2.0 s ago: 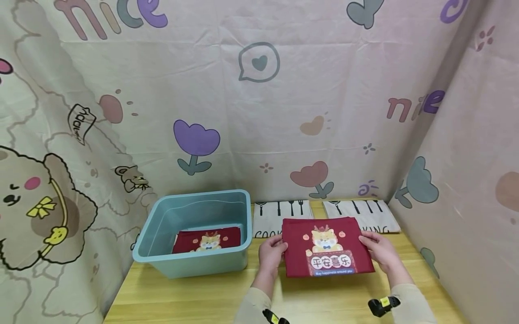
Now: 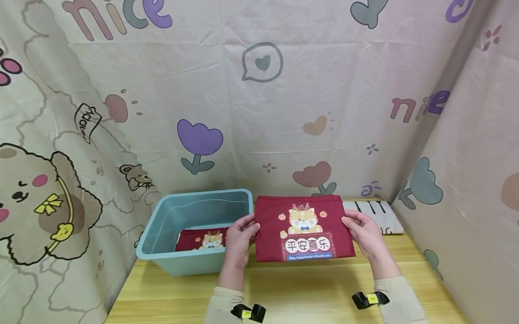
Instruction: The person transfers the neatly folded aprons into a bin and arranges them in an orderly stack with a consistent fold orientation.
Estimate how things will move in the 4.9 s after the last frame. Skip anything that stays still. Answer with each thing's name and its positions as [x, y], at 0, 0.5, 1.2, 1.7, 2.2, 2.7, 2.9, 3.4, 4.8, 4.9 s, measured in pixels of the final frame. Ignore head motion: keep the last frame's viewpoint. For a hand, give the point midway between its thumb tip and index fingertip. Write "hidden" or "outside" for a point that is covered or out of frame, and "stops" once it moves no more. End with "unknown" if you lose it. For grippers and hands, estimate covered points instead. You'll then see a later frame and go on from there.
folded red apron with cartoon cat print: [304, 228] [291, 228] [272, 230] [257, 232] [243, 233] [233, 231] [228, 229] [220, 223] [202, 219] [202, 220]
left hand: [252, 220] [239, 220] [221, 224] [206, 226] [194, 226] [182, 223] [177, 221] [167, 216] [152, 213] [152, 214]
right hand: [339, 216] [326, 217] [308, 221] [293, 223] [280, 224] [269, 219] [265, 217] [257, 212] [236, 206] [236, 206]

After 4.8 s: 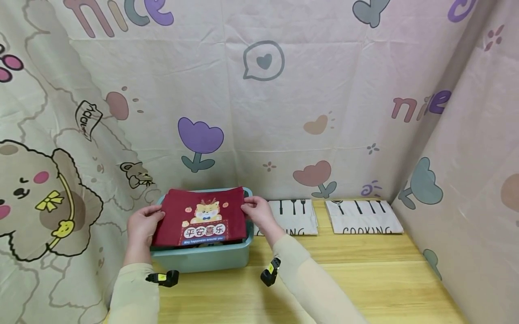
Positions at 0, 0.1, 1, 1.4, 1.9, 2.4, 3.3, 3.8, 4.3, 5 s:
folded red apron with cartoon cat print: [203, 217] [202, 218] [201, 220] [199, 221] [209, 235] stops
left hand: [153, 211] [153, 212] [154, 215] [153, 216] [152, 217] [161, 219] [182, 223] [195, 226] [206, 230] [223, 233]
right hand: [237, 204] [236, 205] [232, 207] [232, 207] [230, 206] [245, 211] [263, 218] [276, 222] [283, 226] [289, 232]

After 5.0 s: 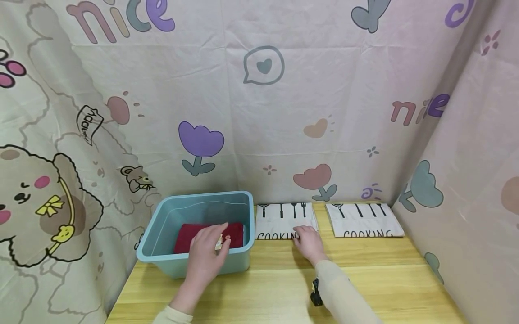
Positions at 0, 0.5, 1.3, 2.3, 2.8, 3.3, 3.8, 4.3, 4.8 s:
folded white apron with utensil print: [286, 221] [287, 221] [288, 224] [295, 236] [298, 241] [302, 247] [304, 251] [307, 256] [307, 256]
left hand: [224, 236] [235, 237] [251, 236] [269, 237] [273, 236] [273, 239] [272, 241] [269, 244] [267, 246]
right hand: [290, 236] [289, 239] [293, 245] [304, 257] [308, 263] [312, 270] [315, 276] [319, 282] [318, 272]

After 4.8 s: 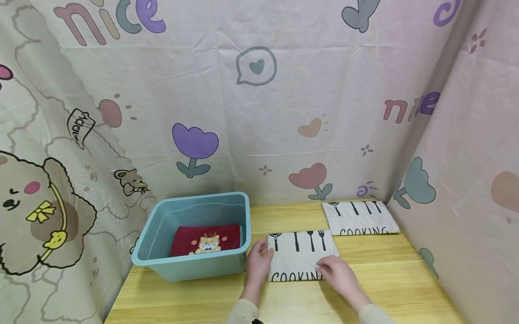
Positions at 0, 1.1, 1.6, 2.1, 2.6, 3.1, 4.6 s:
folded white apron with utensil print: [303, 256] [303, 256] [303, 255] [304, 256] [303, 255] [304, 255] [307, 245]
right hand: [315, 271] [332, 249] [336, 251] [334, 253] [334, 253] [334, 253] [337, 241]

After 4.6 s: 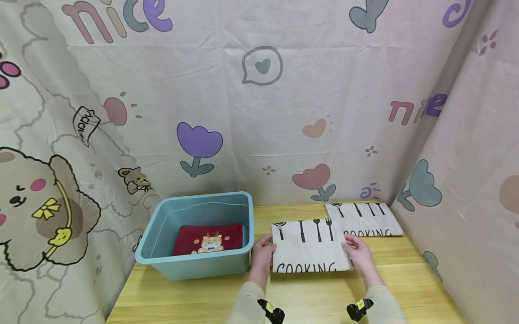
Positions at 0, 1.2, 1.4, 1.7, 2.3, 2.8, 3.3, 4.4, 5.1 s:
folded white apron with utensil print: [310, 246] [320, 231] [320, 229] [316, 223] [301, 221] [285, 220] [269, 220] [243, 224] [228, 221]
left hand: [269, 242] [277, 225] [276, 220] [271, 216] [253, 213] [236, 212] [219, 215] [193, 219] [178, 217]
right hand: [340, 242] [354, 228] [354, 225] [352, 221] [336, 219] [322, 216] [306, 214] [280, 218] [266, 214]

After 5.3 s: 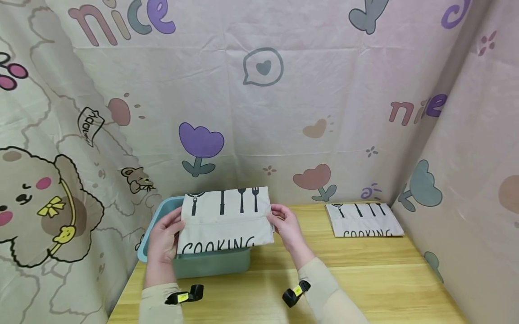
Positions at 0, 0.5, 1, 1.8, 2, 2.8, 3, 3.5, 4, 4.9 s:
folded white apron with utensil print: [225, 220] [215, 218] [208, 219] [203, 220] [203, 221] [212, 238] stops
left hand: [177, 214] [166, 213] [161, 215] [156, 218] [155, 218] [151, 218] [155, 218] [161, 220] [173, 224] [197, 228]
right hand: [263, 212] [252, 210] [245, 211] [238, 212] [237, 212] [243, 206] [246, 206] [256, 212] [271, 217] [293, 220]

